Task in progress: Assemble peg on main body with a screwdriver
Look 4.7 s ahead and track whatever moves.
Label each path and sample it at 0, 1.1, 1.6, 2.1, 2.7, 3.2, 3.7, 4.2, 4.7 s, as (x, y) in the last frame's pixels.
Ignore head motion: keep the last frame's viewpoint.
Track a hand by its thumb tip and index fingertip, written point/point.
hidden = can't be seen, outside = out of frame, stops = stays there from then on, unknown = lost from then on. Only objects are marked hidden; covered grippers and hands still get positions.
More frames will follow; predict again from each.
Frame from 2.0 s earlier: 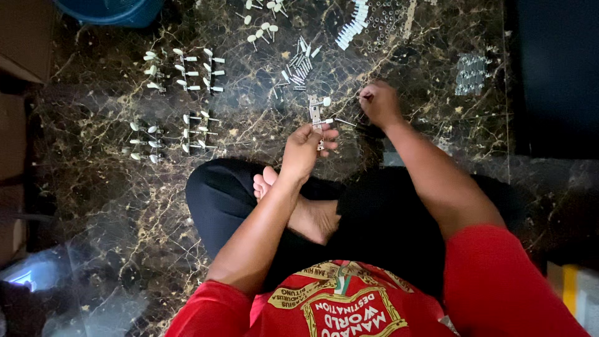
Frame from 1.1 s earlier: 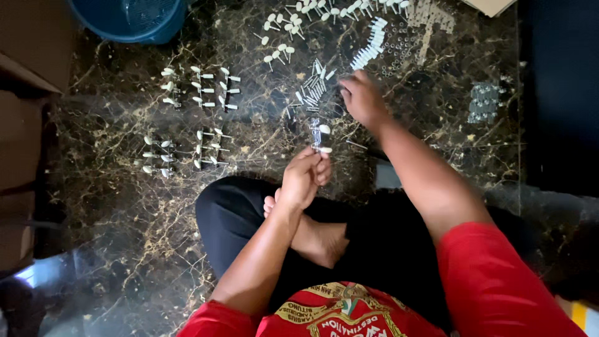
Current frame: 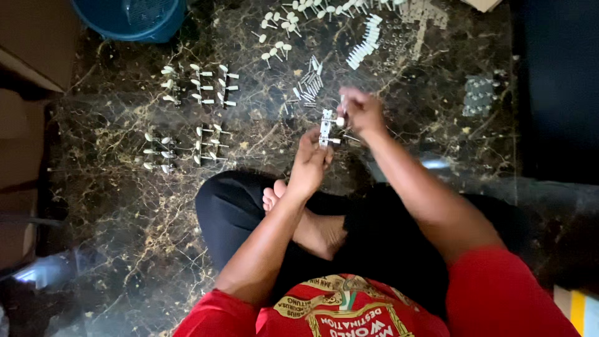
metal tuner plate with white pegs: (325, 134) (336, 147) (337, 147) (336, 147) (335, 150) (316, 139) stops
left hand: (323, 147)/(326, 136) (333, 155)/(333, 137) (335, 158)/(339, 141) (336, 159)/(336, 141) (336, 159)/(337, 141) (320, 149)/(321, 140) (320, 151)/(318, 140) (322, 152)/(319, 136) (316, 154)/(314, 138)
right hand: (344, 98)/(344, 85) (336, 142)/(340, 140) (335, 148)/(339, 144) (334, 145)/(337, 143) (335, 147)/(339, 142) (374, 123)/(371, 121) (371, 123)/(369, 119) (332, 155)/(328, 152) (326, 156)/(325, 157)

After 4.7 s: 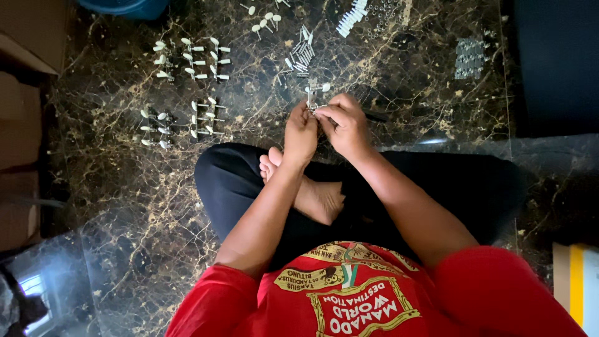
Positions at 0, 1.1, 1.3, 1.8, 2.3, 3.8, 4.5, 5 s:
metal tuner plate with white pegs: (311, 103) (322, 104) (323, 103) (324, 106) (322, 111) (317, 109) (323, 112) (326, 117)
left hand: (311, 117)/(308, 102) (319, 117)/(316, 99) (319, 115)/(321, 102) (323, 115)/(324, 108) (331, 121)/(332, 114) (324, 118)/(322, 114) (332, 123)/(330, 117) (332, 129)/(333, 122)
right hand: (320, 112)/(318, 113) (323, 112)/(345, 88) (326, 110)/(338, 94) (328, 113)/(333, 86) (331, 115)/(330, 92) (358, 95)/(354, 85) (323, 114)/(326, 114) (332, 118)/(336, 122)

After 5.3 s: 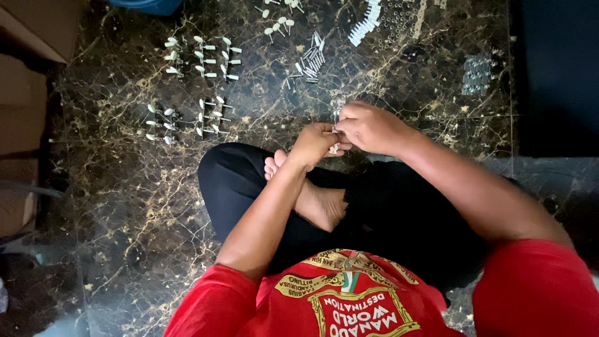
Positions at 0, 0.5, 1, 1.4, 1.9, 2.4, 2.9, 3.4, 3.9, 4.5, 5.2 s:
black-handled screwdriver: hidden hidden hidden hidden hidden hidden (366, 123) (379, 124) (339, 163) (334, 161) (328, 164)
left hand: (340, 137)/(341, 130) (340, 136)/(339, 130) (341, 135)/(338, 131) (340, 136)/(340, 134) (338, 137)/(338, 131) (340, 134)/(338, 131) (333, 130)/(328, 126) (330, 126)/(327, 125) (331, 128)/(330, 125) stops
right hand: (344, 128)/(346, 131) (343, 130)/(349, 132) (340, 128)/(347, 130) (337, 129)/(343, 131) (341, 131)/(343, 135) (346, 122)/(347, 125) (373, 133)/(384, 115) (394, 130)/(392, 116) (363, 153)/(356, 142) stops

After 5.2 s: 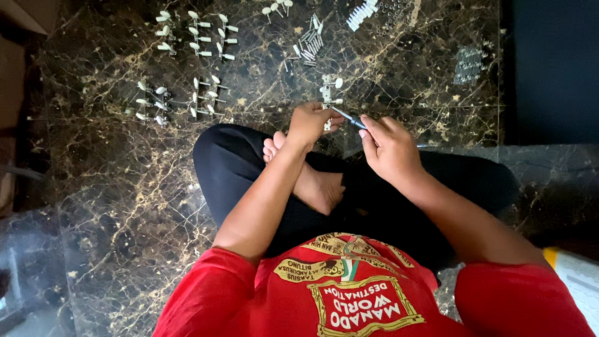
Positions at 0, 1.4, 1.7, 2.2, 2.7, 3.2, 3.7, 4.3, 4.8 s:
black-handled screwdriver: (356, 122) (357, 115) (361, 108) (363, 116) (361, 119) stops
right hand: (363, 131)/(362, 118) (365, 123)/(369, 110) (362, 118)/(369, 107) (378, 123)/(377, 113) (373, 126)/(374, 119) (372, 126)/(373, 117) stops

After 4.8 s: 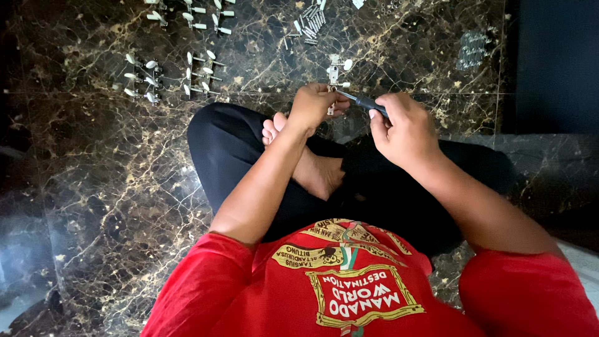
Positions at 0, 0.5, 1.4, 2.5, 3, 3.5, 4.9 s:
metal tuner plate with white pegs: (333, 82) (334, 82) (334, 81) (335, 83) (334, 81) (331, 80) (321, 68)
black-handled screwdriver: (365, 101) (365, 102) (370, 99) (359, 88) (355, 92) (349, 86) hidden
left hand: (337, 95)/(338, 91) (339, 95)/(335, 90) (338, 94)/(327, 89) (344, 97)/(344, 102) (341, 94)/(344, 97) (338, 90)/(335, 85) (322, 90)/(327, 94)
right hand: (375, 112)/(378, 103) (375, 110)/(379, 102) (376, 114)/(382, 92) (343, 93)/(362, 93) (354, 88)/(367, 75) (358, 86)/(366, 76) (340, 82)/(341, 79)

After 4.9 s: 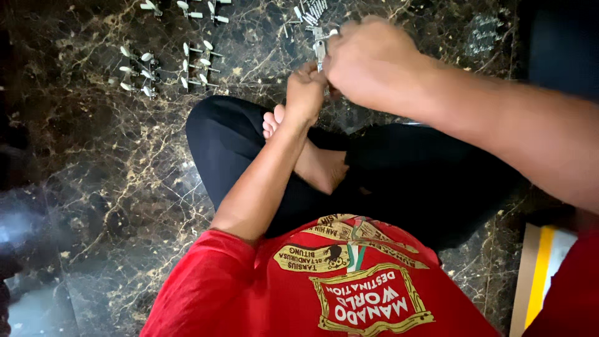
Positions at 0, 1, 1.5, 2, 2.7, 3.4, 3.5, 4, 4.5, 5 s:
black-handled screwdriver: hidden (354, 72) (347, 73) (341, 67) (361, 80) (350, 95) (349, 89) (345, 90) stops
left hand: (322, 80)/(327, 84) (323, 72)/(309, 52) (320, 73)/(321, 92) (318, 69)/(314, 54) (311, 55)/(333, 56) (301, 54)/(313, 68) (299, 53)/(308, 72) (299, 56)/(306, 76) (301, 59)/(310, 79) (302, 63)/(311, 82)
right hand: (340, 70)/(341, 67) (355, 88)/(367, 73) (353, 74)/(358, 91) (349, 70)/(361, 96) (367, 86)/(373, 94) (354, 100)/(357, 86) (352, 103)/(351, 107) (347, 89)/(369, 113) (347, 92)/(345, 82) (347, 99)/(349, 79)

